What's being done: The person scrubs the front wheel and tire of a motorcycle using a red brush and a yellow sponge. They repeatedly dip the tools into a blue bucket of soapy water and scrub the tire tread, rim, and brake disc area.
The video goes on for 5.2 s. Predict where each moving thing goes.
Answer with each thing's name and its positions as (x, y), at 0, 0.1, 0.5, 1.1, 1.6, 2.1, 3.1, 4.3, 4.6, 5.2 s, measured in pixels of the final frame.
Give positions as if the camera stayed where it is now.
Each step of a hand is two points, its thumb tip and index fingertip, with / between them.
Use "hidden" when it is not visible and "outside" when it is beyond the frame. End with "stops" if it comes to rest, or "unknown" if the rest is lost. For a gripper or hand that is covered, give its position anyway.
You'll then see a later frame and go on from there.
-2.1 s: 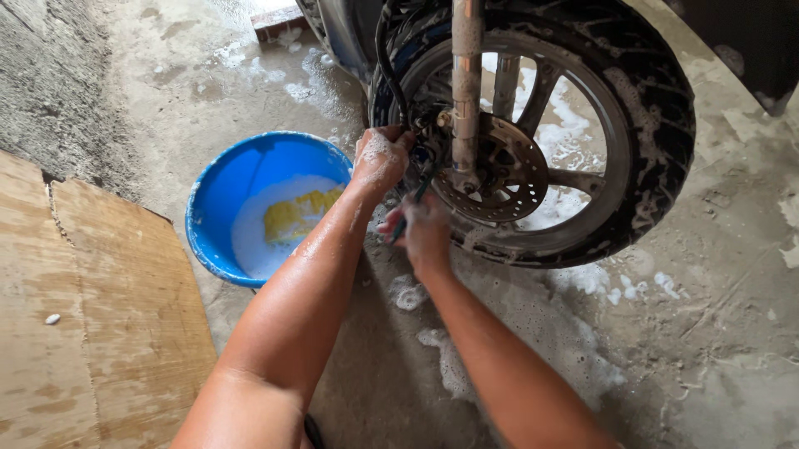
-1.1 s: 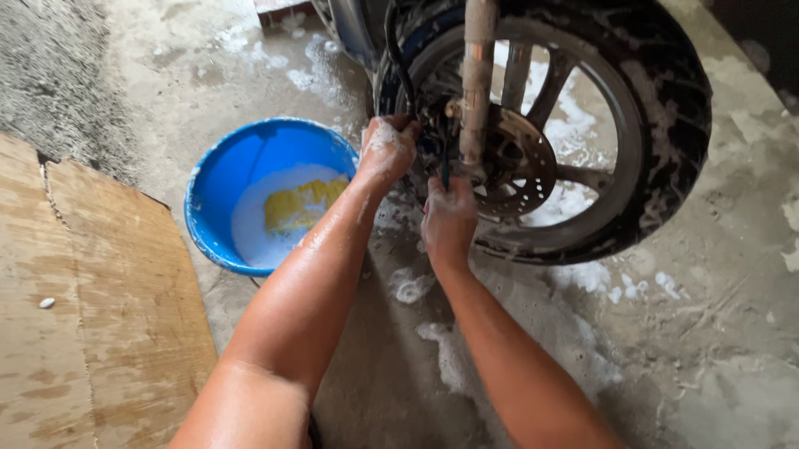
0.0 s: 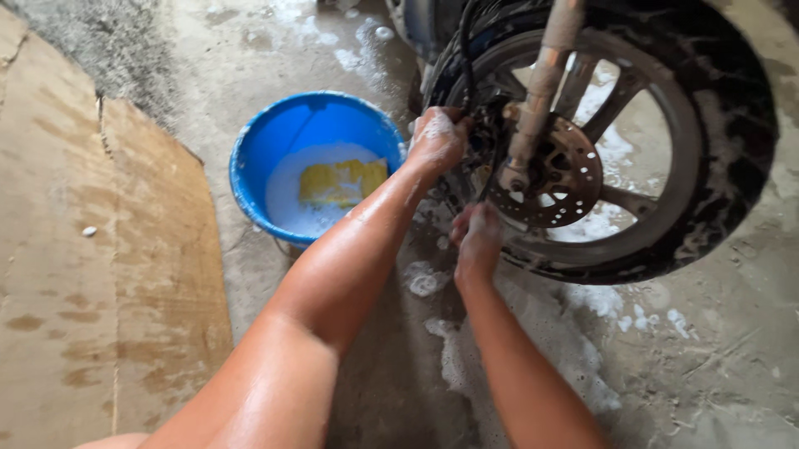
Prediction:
small dark green scrubbing brush: (484, 193) (485, 203) (482, 205) (476, 208) (475, 192) (473, 201) (471, 206) (470, 166) (452, 160) (454, 162)
left hand: (471, 120)/(466, 114) (469, 120)/(465, 114) (472, 119)/(465, 113) (471, 121)/(463, 110) (474, 121)/(464, 110) (473, 120)/(465, 110) (460, 115)/(462, 114) (446, 118)/(454, 118) (445, 119)/(454, 116) (454, 120)/(458, 123)
right hand: (484, 206)/(471, 210) (479, 221)/(465, 224) (470, 228)/(463, 232) (467, 231)/(456, 232) (474, 209)/(462, 212) (473, 219)/(463, 221) (461, 222)/(467, 215) (477, 183)/(483, 178) (441, 171)/(434, 179) (449, 167)/(438, 163)

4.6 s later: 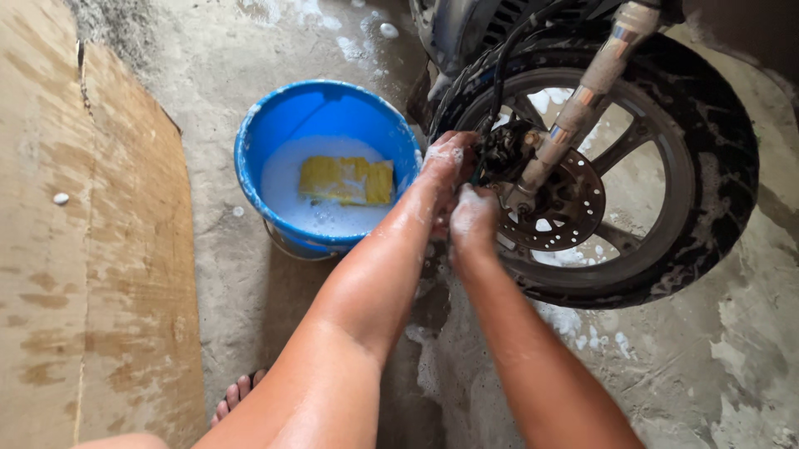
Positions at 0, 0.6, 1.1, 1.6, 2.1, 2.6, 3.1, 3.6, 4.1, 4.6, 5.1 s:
small dark green scrubbing brush: (478, 177) (479, 179) (475, 185) (464, 200) (476, 181) (479, 186) (475, 168) (483, 189) (474, 188) (470, 179) (467, 215)
motorcycle front wheel with black tire: (589, 168) (589, 168) (589, 168) (589, 168) (589, 168) (589, 168) (589, 168) (589, 168) (589, 168) (589, 168) (603, 178)
left hand: (471, 135)/(478, 134) (479, 137)/(479, 140) (480, 139)/(480, 146) (479, 137)/(480, 144) (480, 137)/(481, 143) (459, 118)/(482, 141) (454, 121)/(475, 138) (482, 75)/(475, 79) (491, 64)/(495, 48) (489, 57)/(491, 56) (488, 62)/(486, 73)
right hand: (465, 185)/(456, 191) (473, 182)/(463, 176) (462, 188)/(463, 188) (467, 195)/(464, 195) (472, 187)/(460, 191) (478, 193)/(468, 196) (474, 173)/(465, 176) (478, 198)/(478, 198) (468, 197)/(468, 200) (468, 188)/(465, 195) (464, 218)/(470, 220)

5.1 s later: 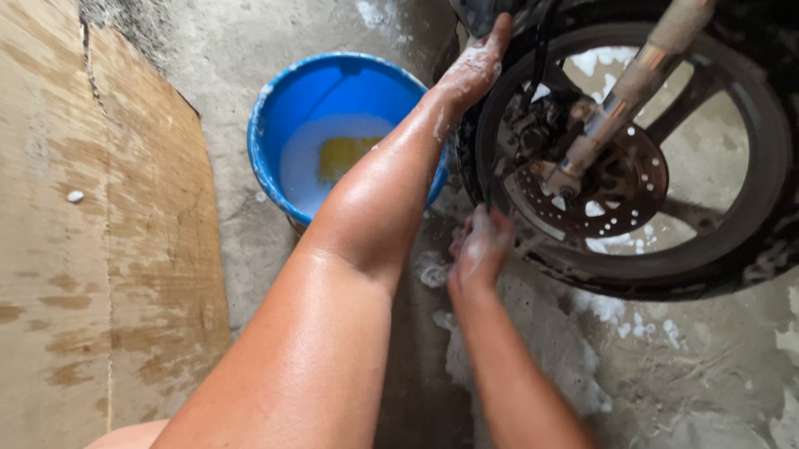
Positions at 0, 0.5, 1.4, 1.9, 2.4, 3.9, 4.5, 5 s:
small dark green scrubbing brush: (487, 200) (502, 221) (508, 127) (489, 136) (503, 120) hidden (488, 55) (507, 74)
motorcycle front wheel with black tire: (643, 145) (648, 139) (627, 140) stops
left hand: (505, 18)/(502, 32) (487, 34)/(485, 15) (465, 23)/(462, 56) (465, 30)/(460, 64) (478, 33)/(477, 68) (500, 55)/(514, 48) (454, 33)/(450, 44) (479, 76)/(470, 73)
right hand: (484, 203)/(490, 205) (498, 230)/(503, 229) (505, 131)/(496, 130) (479, 128)/(485, 130) (507, 120)/(497, 124) (502, 157)/(504, 152) (591, 128)/(642, 95) (577, 108)/(637, 56)

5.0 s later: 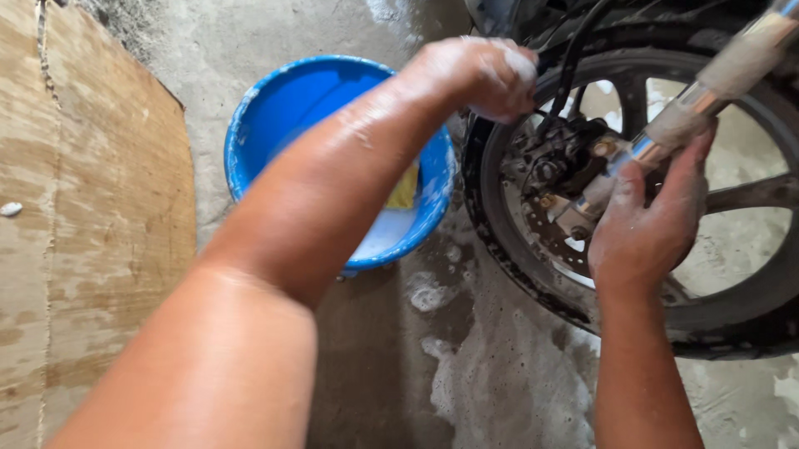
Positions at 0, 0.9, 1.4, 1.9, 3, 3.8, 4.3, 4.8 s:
small dark green scrubbing brush: (542, 115) (514, 124) (511, 146) (523, 187) (527, 173) (520, 179) (529, 158) (532, 157)
left hand: (510, 113)/(501, 108) (486, 122)/(490, 117) (471, 160)/(477, 155) (496, 200)/(490, 201) (502, 226)/(514, 183) (516, 204)/(508, 185) (504, 196)/(506, 176) (521, 170)/(520, 164)
right hand: (623, 173)/(708, 130) (623, 175)/(721, 126) (620, 179)/(714, 134) (634, 172)/(730, 133) (632, 189)/(722, 145) (626, 192)/(718, 144) stops

